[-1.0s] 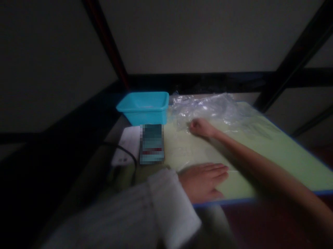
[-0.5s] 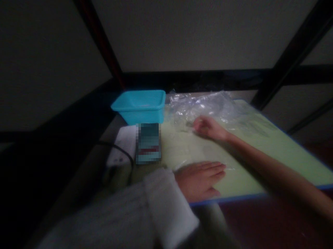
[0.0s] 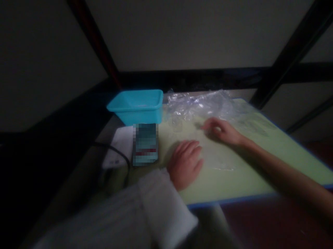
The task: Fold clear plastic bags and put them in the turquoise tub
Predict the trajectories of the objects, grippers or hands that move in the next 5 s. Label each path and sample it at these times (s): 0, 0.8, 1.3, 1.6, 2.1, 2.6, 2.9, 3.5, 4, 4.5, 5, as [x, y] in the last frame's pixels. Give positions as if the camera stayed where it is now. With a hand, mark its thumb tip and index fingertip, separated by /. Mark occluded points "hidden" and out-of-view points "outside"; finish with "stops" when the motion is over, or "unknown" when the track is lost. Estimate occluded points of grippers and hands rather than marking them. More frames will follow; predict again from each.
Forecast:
clear plastic bag: [202, 149] [203, 149] [203, 150] [203, 150] [203, 150] [203, 149] [204, 148] [206, 150] stops
left hand: [203, 160]/[204, 152] [197, 155]/[195, 148] [197, 155]/[195, 146] [196, 156]/[195, 148] [196, 156]/[195, 147] [195, 156]/[195, 147] [196, 156]/[197, 152] [194, 157]/[194, 158] [208, 168]/[214, 156] [205, 166]/[208, 158] [203, 164]/[205, 158]
right hand: [211, 132]/[205, 128] [212, 135]/[202, 132] [206, 137]/[199, 132] [200, 144]/[191, 135] [205, 140]/[196, 131] [209, 137]/[200, 129] [231, 121]/[221, 121] [252, 165]/[237, 158] [254, 168]/[239, 157] [252, 167]/[238, 156] [250, 163]/[238, 150]

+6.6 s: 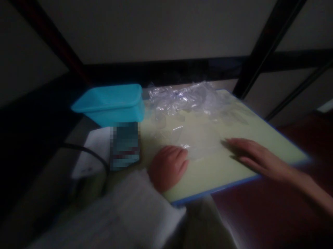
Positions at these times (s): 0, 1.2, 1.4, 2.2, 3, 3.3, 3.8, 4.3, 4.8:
clear plastic bag: [195, 142] [195, 142] [196, 144] [197, 145] [194, 148] [191, 149] [190, 153] [192, 156] [191, 152]
left hand: [187, 160]/[188, 157] [189, 161]/[190, 162] [190, 162]/[191, 161] [172, 159]/[181, 157] [161, 142]/[163, 148] [161, 135]/[162, 142] [163, 128]/[164, 133] [171, 142]/[172, 143] [191, 187]/[200, 160]
right hand: [239, 161]/[229, 143] [235, 156]/[233, 159] [233, 163]/[233, 167] [235, 164]/[235, 168] [222, 183]/[224, 186] [205, 194]/[205, 192] [179, 187]/[176, 186] [192, 161]/[192, 162] [176, 142]/[165, 136]

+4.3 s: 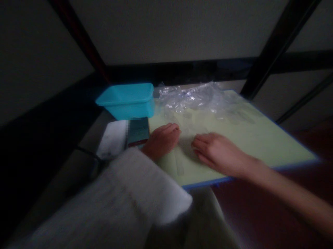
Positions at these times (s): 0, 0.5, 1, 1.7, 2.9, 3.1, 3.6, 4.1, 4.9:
left hand: [177, 135]/[178, 137] [194, 177]/[204, 153] [196, 184]/[206, 155] [194, 154]/[194, 131] [211, 177]/[213, 152] [217, 188]/[218, 162] [221, 204]/[225, 172] [221, 204]/[227, 174] [220, 203]/[227, 175]
right hand: [196, 151]/[196, 153] [182, 136]/[172, 131] [185, 118]/[176, 112] [205, 140]/[195, 124] [207, 134]/[197, 120] [207, 134]/[198, 121] [208, 133]/[199, 119] [207, 137]/[200, 120] [215, 131]/[202, 122]

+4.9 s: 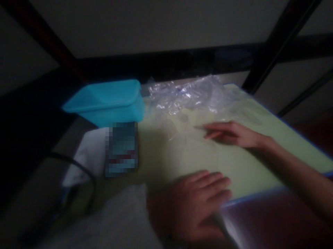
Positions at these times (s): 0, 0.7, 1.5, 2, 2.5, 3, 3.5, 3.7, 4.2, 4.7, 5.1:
clear plastic bag: [197, 160] [196, 160] [195, 159] [194, 158] [194, 160] [194, 163] [196, 166] [196, 167] [195, 164] [194, 166] [191, 161]
left hand: [230, 246]/[235, 198] [229, 242]/[234, 197] [230, 242]/[235, 197] [232, 243]/[235, 197] outside/[239, 208] [179, 152]/[186, 150] [180, 151]/[184, 155] [181, 152]/[184, 157] [182, 153]/[185, 158] [185, 159]/[187, 164] [186, 160]/[191, 167]
right hand: [218, 138]/[201, 127] [214, 146]/[203, 124] unknown

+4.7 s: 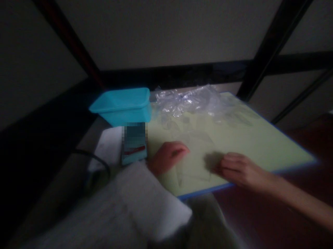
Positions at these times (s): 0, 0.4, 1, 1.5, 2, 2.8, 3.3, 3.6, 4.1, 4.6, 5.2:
clear plastic bag: [195, 157] [192, 153] [193, 146] [195, 151] [194, 156] [195, 158] [198, 164] [200, 167] [202, 165] [200, 157] [197, 148]
left hand: [187, 151]/[189, 156] [188, 151]/[192, 158] [179, 150]/[181, 145] [180, 165]/[185, 146] [179, 181]/[185, 164] [176, 186]/[186, 181] [184, 199]/[190, 193] [186, 213]/[197, 207] [185, 195]/[192, 193] [182, 149]/[184, 154] [178, 138]/[179, 142]
right hand: [221, 175]/[218, 177] [210, 153]/[212, 157] [212, 149]/[214, 154] [220, 170]/[210, 166] [224, 176]/[211, 171] [228, 179]/[214, 172] [235, 188]/[220, 184] [241, 200]/[225, 195] [242, 190]/[226, 187] [218, 147]/[220, 153] [210, 133]/[212, 138]

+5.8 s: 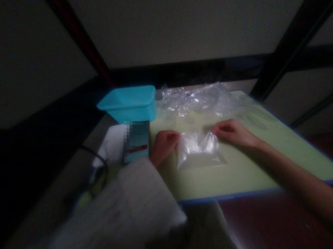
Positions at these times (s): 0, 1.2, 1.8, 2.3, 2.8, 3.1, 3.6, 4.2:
left hand: [180, 136]/[181, 142] [176, 132]/[177, 141] [176, 130]/[178, 140] [176, 134]/[177, 126] [176, 133]/[176, 124] [175, 133]/[176, 124] [182, 136]/[185, 129] [201, 158]/[208, 147]
right hand: [211, 131]/[216, 139] [209, 127]/[206, 131] [209, 126]/[207, 131] [208, 130]/[207, 125] [209, 129]/[208, 124] [209, 128]/[208, 123] [215, 127]/[215, 123] [219, 148]/[223, 139]

